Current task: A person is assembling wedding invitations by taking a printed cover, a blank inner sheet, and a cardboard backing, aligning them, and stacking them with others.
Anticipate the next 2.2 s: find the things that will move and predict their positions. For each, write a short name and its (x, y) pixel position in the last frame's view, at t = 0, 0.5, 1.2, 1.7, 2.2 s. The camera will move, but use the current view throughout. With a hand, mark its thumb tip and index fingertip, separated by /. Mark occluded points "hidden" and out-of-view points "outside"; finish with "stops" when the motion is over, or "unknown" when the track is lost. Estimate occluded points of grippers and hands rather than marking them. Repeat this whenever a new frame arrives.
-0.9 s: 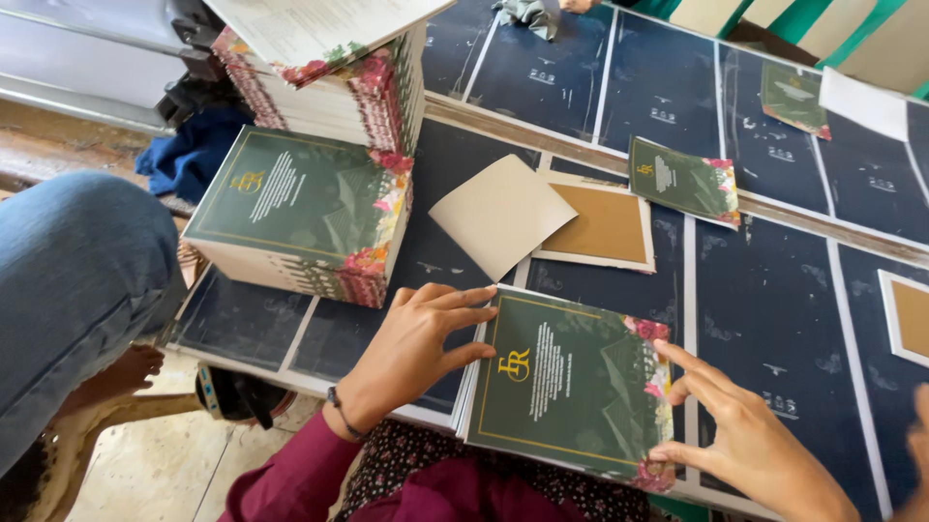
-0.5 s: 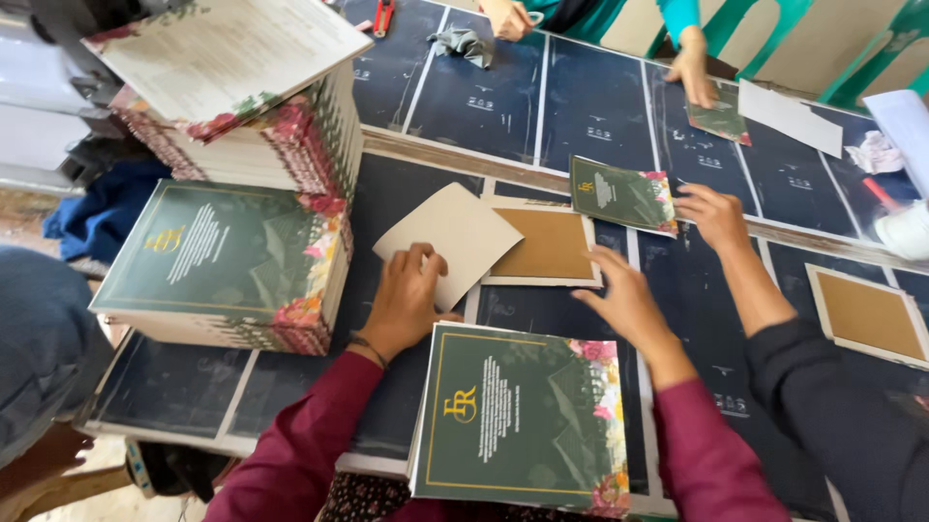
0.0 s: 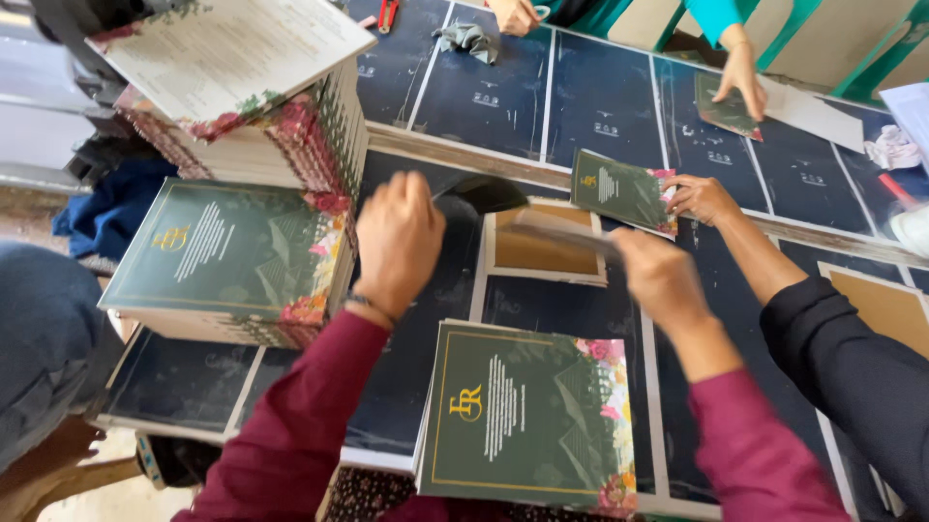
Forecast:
green floral invitation cover sheet with white back: (476, 197) (385, 211) (537, 300) (608, 321) (571, 417)
brown cardboard backing with white border: (559, 235) (526, 435) (499, 492) (499, 492) hidden
left hand: (428, 214)/(420, 206) (254, 155)/(265, 165) (406, 307)/(403, 310) (524, 517)/(474, 402) (454, 432)/(433, 438)
right hand: (626, 246)/(610, 238) (550, 520)/(555, 483) (710, 469)/(705, 446) (606, 460)/(623, 410) (689, 473)/(687, 447)

